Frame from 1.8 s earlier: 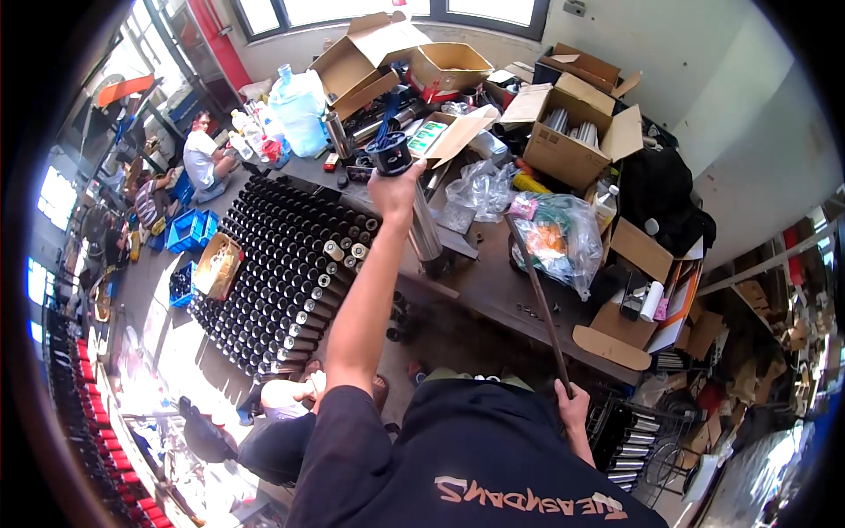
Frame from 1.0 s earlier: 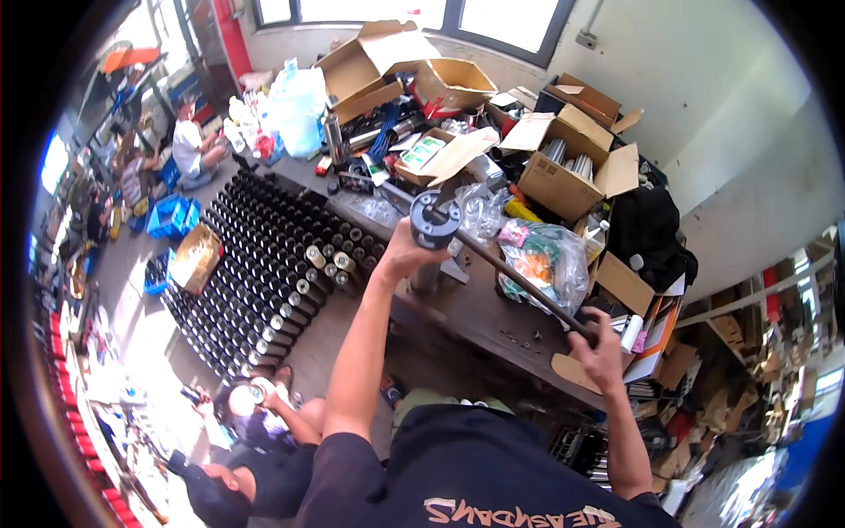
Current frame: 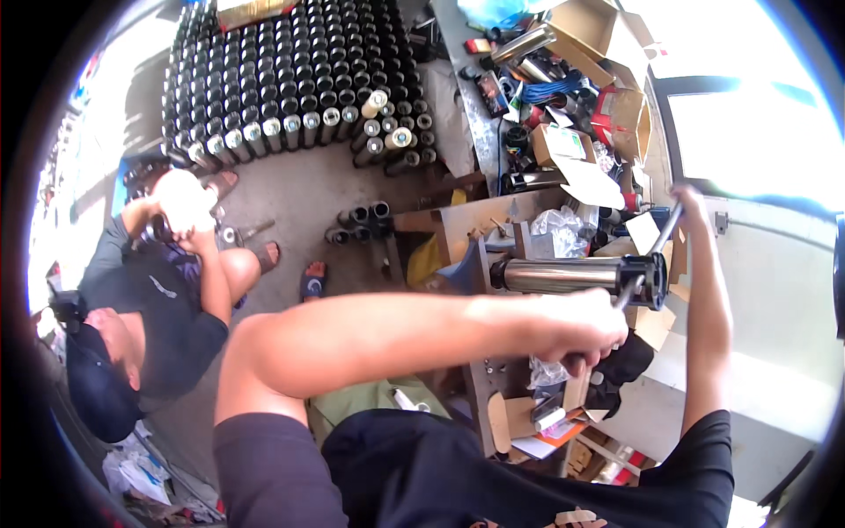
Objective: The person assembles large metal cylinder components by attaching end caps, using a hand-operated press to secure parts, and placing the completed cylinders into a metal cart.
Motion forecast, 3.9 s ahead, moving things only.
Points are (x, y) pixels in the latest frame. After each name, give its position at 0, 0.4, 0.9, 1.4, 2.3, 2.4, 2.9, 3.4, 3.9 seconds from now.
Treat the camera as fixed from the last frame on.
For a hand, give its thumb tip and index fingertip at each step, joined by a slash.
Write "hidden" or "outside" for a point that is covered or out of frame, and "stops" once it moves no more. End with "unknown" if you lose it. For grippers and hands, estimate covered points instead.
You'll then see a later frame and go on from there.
long dark metal rod: (650, 260) (588, 215) (605, 319) (608, 309) (502, 235) (524, 236) (608, 233) (612, 291) (606, 307)
steel cylinder with black end caps: (574, 276) (570, 229) (606, 304) (617, 280) (530, 244) (554, 251) (553, 255) (565, 267) (568, 276)
left hand: (620, 338)/(607, 349) (583, 262)/(571, 243) (612, 148)/(609, 138) (655, 182)/(633, 171) (372, 241)/(358, 268) (350, 285)/(347, 294) (593, 263)/(574, 250) (619, 163)/(618, 141) (613, 204)/(626, 180)
right hand: (639, 142)/(638, 139) (636, 161)/(634, 168) (601, 402)/(601, 406) (547, 421)/(544, 438) (560, 295)/(576, 299) (617, 268)/(647, 278) (634, 229)/(638, 226) (604, 364)/(607, 363) (593, 394)/(593, 398)

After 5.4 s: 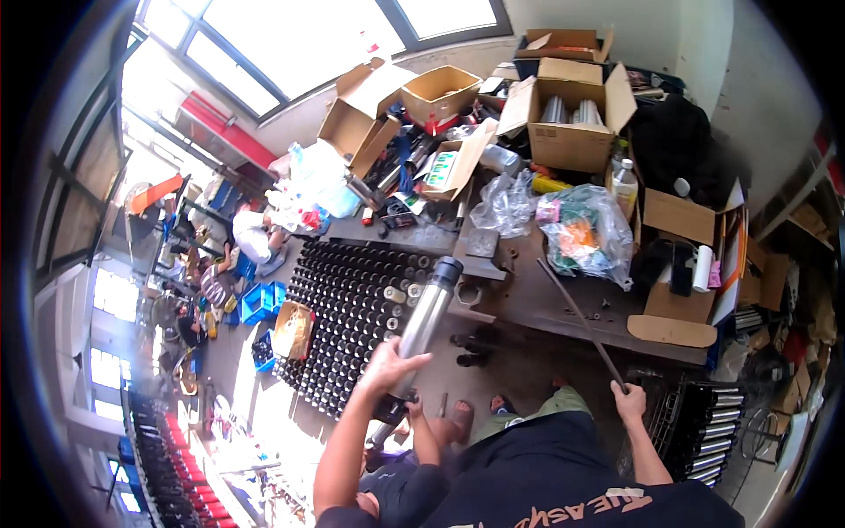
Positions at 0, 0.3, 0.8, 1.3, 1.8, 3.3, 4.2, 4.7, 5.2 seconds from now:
long dark metal rod: (585, 322) (543, 299) (537, 298) (540, 300) (536, 298) (539, 306) stops
steel cylinder with black end caps: (421, 323) (448, 346) (432, 330) (434, 327) (419, 316) (395, 328) (419, 322) (420, 320) (422, 333)
left hand: (422, 356)/(408, 345) (420, 344)/(470, 348) (400, 316)/(452, 326) (406, 317)/(454, 320) (393, 320)/(443, 311) (371, 339)/(406, 325) (386, 320)/(433, 319) (396, 323)/(436, 312) (393, 337)/(437, 334)
right hand: (615, 381)/(621, 390) (569, 352)/(571, 361) (554, 346)/(556, 350) (556, 345)/(557, 352) (557, 335)/(554, 341) (588, 386)/(597, 384) (586, 389)/(594, 387) (582, 392)/(591, 391) (584, 396)/(593, 393)

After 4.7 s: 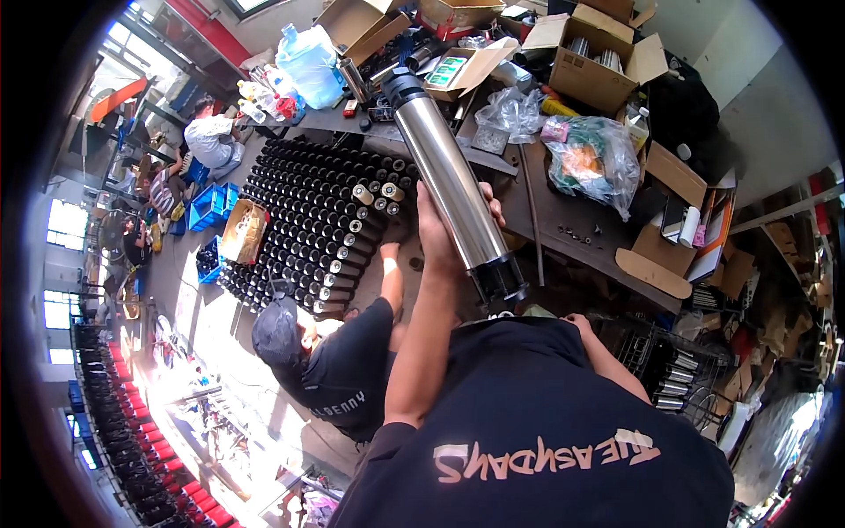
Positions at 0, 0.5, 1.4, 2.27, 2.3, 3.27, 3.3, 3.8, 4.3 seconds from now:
long dark metal rod: (532, 213) (532, 213) (532, 213) (532, 213) (532, 213) (532, 213) (532, 213) (532, 213) (532, 260)
steel cylinder with black end caps: (453, 182) (446, 202) (422, 243) (467, 251) (481, 255) (637, 469) (637, 469) hidden hidden
left hand: (420, 183)/(476, 175) (410, 201)/(461, 207) (390, 233)/(435, 232) (455, 237)/(479, 252) (475, 242)/(494, 256) (545, 337)/(537, 335) (536, 335)/(528, 333) (473, 342)/(463, 343) (448, 281)/(434, 282)
right hand: (558, 320)/(564, 321) (559, 324)/(565, 325) (565, 328)/(570, 330) (509, 310)/(505, 305) (513, 311)/(505, 306) (620, 469)/(615, 480) (620, 469)/(616, 477) (618, 374)/(617, 371) (558, 286)/(563, 282)

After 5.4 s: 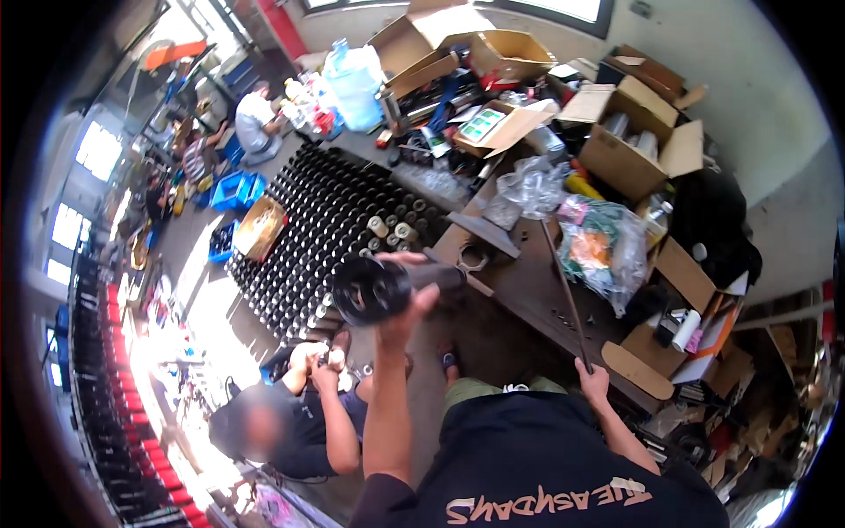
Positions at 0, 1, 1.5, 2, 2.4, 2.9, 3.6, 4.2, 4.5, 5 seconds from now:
long dark metal rod: (568, 293) (556, 306) (528, 265) (357, 257) (599, 164) (533, 211) (443, 216) (479, 164) (484, 167) (488, 196)
steel cylinder with black end caps: (403, 281) (473, 211) (453, 205) (476, 212) (481, 229) (471, 208) (472, 213) (466, 214) (470, 213) (456, 218)
left hand: (432, 291)/(402, 256) (499, 209)/(477, 193) (473, 183)/(447, 182) (511, 205)/(480, 179) (509, 208)/(483, 194) (494, 206)/(459, 195) (421, 224)/(408, 199) (408, 218)/(402, 229) (389, 175)/(374, 184) (398, 141)/(387, 148)
right hand: (580, 360)/(587, 376) (579, 399)/(584, 411) (592, 395)/(607, 354) (356, 314)/(335, 309) (521, 104)/(527, 111) (620, 317)/(641, 324) (344, 295)/(346, 295) (546, 111)/(552, 109) (576, 155)/(581, 146) (601, 253)/(613, 252)

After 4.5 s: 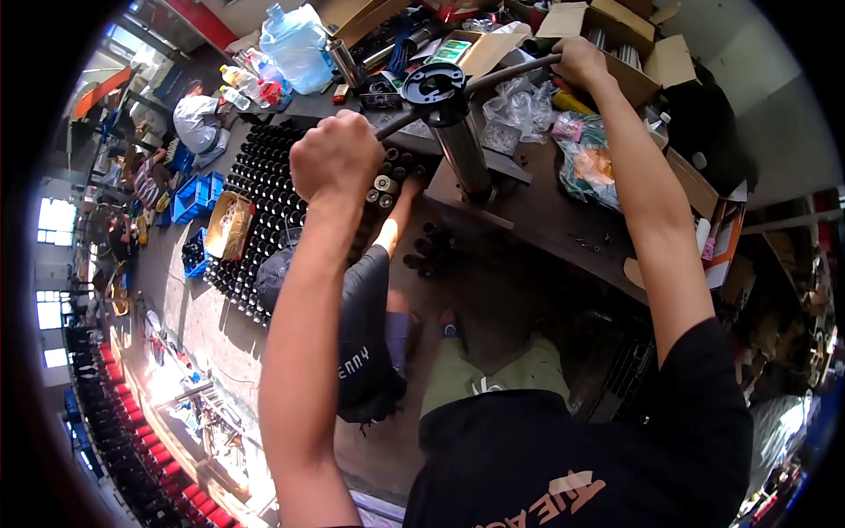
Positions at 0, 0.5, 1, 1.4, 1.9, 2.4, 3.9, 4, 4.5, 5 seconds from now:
long dark metal rod: (462, 90) (502, 119) (488, 152) (492, 161) (597, 245) (550, 208) (561, 253) stops
steel cylinder with black end caps: (459, 143) (450, 150) (444, 155) (435, 145) (453, 168) (465, 236) (469, 264) (525, 271) (630, 452) (631, 470)
left hand: (358, 117)/(342, 134) (358, 79)/(347, 91) (372, 51)/(363, 53) (453, 157)/(459, 142) (435, 211)/(411, 178) (420, 214)/(477, 232) (439, 243)/(497, 248) (507, 270)/(532, 269) (611, 381)/(607, 376) (490, 362)/(481, 359)
right hand: (557, 65)/(559, 55) (619, 161)/(629, 158) (570, 249)/(584, 260) (605, 238)/(608, 244) (622, 324)/(624, 337) (548, 261)/(547, 272) (569, 338)/(561, 331) (560, 350)/(549, 335) (622, 450)/(611, 445) (613, 467)/(606, 471)

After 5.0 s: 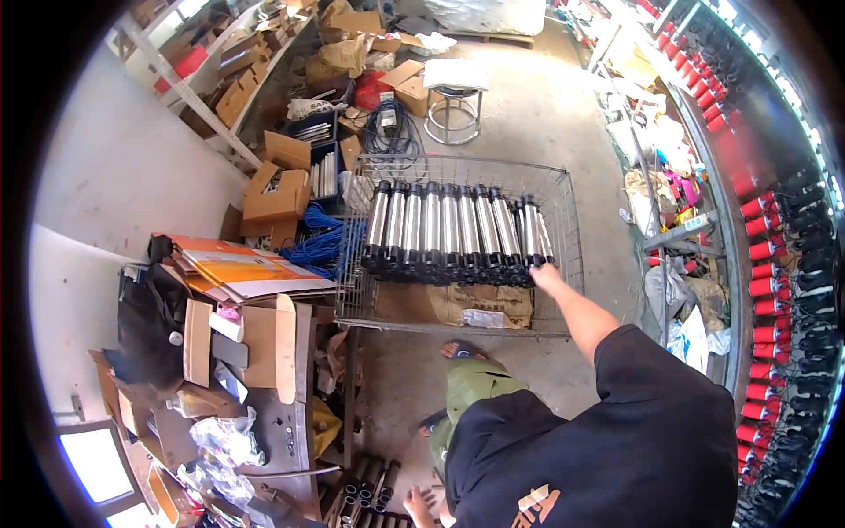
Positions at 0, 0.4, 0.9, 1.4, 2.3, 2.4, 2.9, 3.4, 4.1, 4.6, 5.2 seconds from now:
long dark metal rod: (288, 474) (288, 474) (283, 472) (279, 470) (265, 500) (263, 505) (263, 525) (237, 511) outside outside outside
steel cylinder with black end caps: hidden hidden (388, 484) outside outside outside outside outside outside outside outside
left hand: (413, 486)/(417, 486) (422, 499)/(428, 498) (383, 480)/(390, 484) outside outside outside outside outside outside outside outside
right hand: (529, 270)/(539, 271) (418, 374)/(420, 369) (338, 443)/(337, 432) (327, 426)/(335, 422) (318, 444)/(326, 433) (317, 450)/(324, 439) (302, 462)/(306, 452) (222, 450)/(219, 445) outside (237, 504)/(233, 495) outside

